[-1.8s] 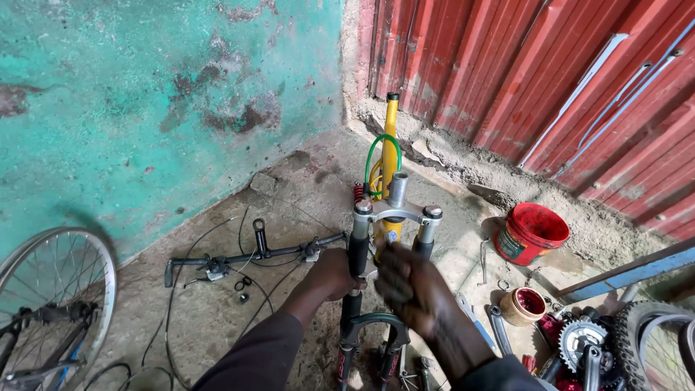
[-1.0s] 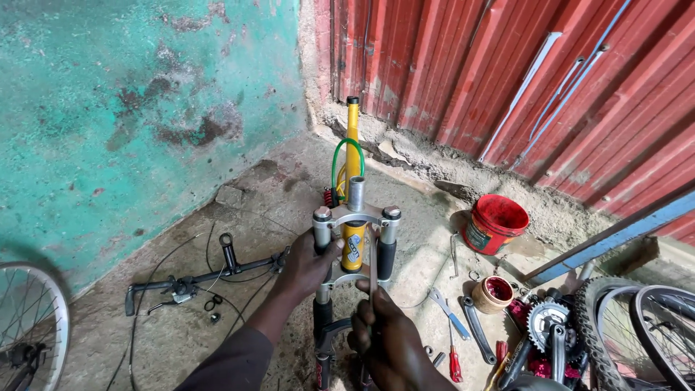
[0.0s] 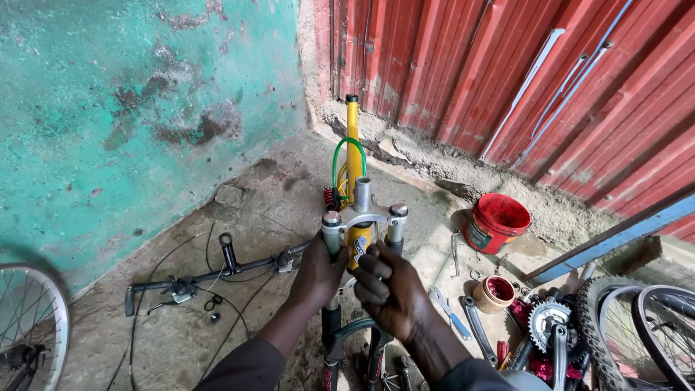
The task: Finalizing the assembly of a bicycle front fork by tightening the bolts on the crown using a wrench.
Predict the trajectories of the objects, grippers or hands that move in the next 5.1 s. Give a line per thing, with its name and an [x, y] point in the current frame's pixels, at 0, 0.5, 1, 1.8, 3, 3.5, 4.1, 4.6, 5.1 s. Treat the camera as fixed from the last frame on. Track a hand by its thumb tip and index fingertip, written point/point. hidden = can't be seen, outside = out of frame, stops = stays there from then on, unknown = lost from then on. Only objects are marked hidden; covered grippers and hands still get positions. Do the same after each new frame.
yellow bicycle frame with suspension fork: [359, 243] [356, 247] [366, 246] [359, 247] [359, 192] [370, 246] [362, 286] [362, 276] [365, 281]
steel open-ended wrench: [376, 241] [377, 276] [377, 278] [375, 297] [432, 245] [455, 292] [474, 281] [405, 244] [362, 246]
left hand: [347, 252]/[343, 239] [341, 227]/[340, 211] [360, 236]/[353, 213] [356, 281]/[346, 284] [341, 244]/[340, 262] [350, 295]/[340, 306] [355, 271]/[339, 256] [342, 257]/[335, 246] [351, 265]/[339, 253]
right hand: [382, 242]/[377, 250] [380, 281]/[372, 304] [372, 290]/[369, 306] [363, 329]/[362, 350] [409, 239]/[374, 247] [419, 279]/[402, 290] [440, 279]/[422, 279] [429, 274]/[421, 279] [383, 280]/[376, 263]

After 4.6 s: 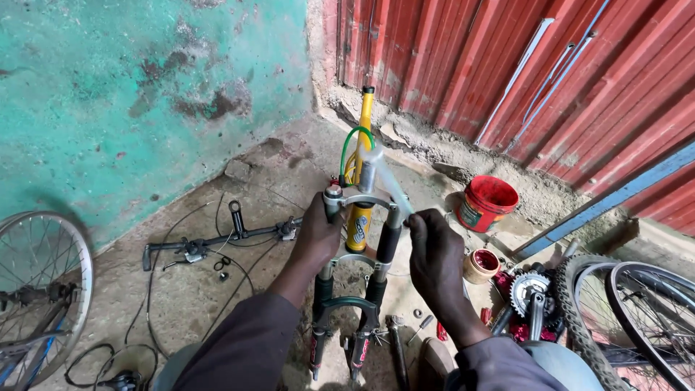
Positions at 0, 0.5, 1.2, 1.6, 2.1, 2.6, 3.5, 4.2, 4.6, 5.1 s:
steel open-ended wrench: [395, 193] [360, 196] [408, 178] [386, 198] [377, 190] [373, 200] [382, 204] [385, 205] stops
left hand: [343, 211]/[337, 203] [350, 218]/[340, 209] [360, 207]/[342, 205] [361, 208]/[339, 206] [359, 215]/[341, 205] [357, 216]/[341, 206] [351, 217]/[337, 204] [350, 212]/[332, 204] [349, 211]/[343, 190] [343, 214]/[361, 205]
right hand: [414, 215]/[407, 223] [377, 223]/[371, 210] [414, 217]/[417, 187] [394, 231]/[399, 222] [392, 224]/[391, 193] [390, 230]/[384, 206] [388, 235]/[390, 209] [395, 230]/[390, 211] stops

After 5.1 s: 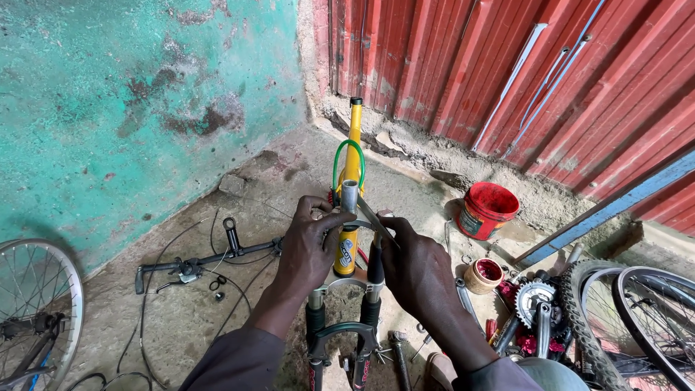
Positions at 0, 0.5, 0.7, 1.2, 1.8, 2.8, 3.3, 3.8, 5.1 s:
steel open-ended wrench: [378, 224] [445, 220] [430, 266] [423, 265] [421, 269] [417, 272] [414, 273] [414, 249] [424, 225]
left hand: [336, 229]/[353, 220] [340, 224]/[323, 199] [342, 227]/[325, 206] [342, 227]/[329, 213] [342, 226]/[327, 214] [343, 225]/[328, 215] [343, 224]/[328, 213] [343, 224]/[328, 213] [330, 215]/[311, 215]
right hand: [387, 244]/[381, 228] [434, 231]/[434, 221] [436, 246]/[441, 234] [429, 259]/[429, 252] [429, 262]/[431, 257] [430, 263]/[428, 261] [428, 265]/[426, 262] [419, 242]/[430, 240] [426, 212]/[427, 210]

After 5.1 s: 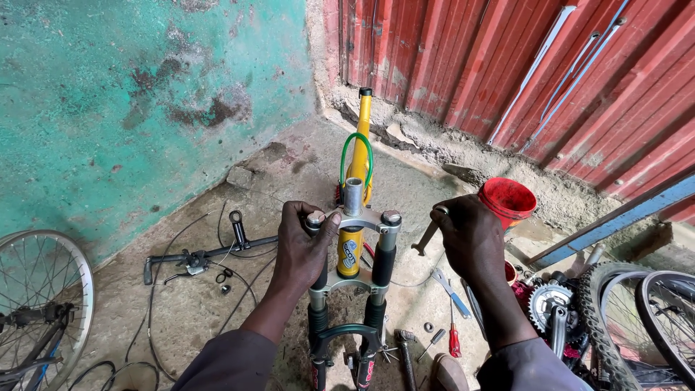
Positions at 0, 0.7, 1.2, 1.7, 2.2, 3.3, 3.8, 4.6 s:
steel open-ended wrench: [432, 228] [464, 219] [471, 224] [440, 203] [416, 197] [446, 192] [444, 190] [461, 184]
left hand: [332, 217]/[312, 216] [346, 226]/[326, 218] [347, 228]/[328, 221] [347, 226]/[328, 220] [342, 226]/[327, 221] [385, 225]/[393, 205] [394, 217]/[387, 214] [376, 221]/[383, 207]
right hand: [434, 214]/[436, 212] [510, 185]/[505, 187] [498, 208]/[488, 205] [462, 185]/[458, 184] [426, 169]/[424, 170] [453, 164]/[453, 169] [458, 162]/[451, 165] [462, 160]/[457, 163]

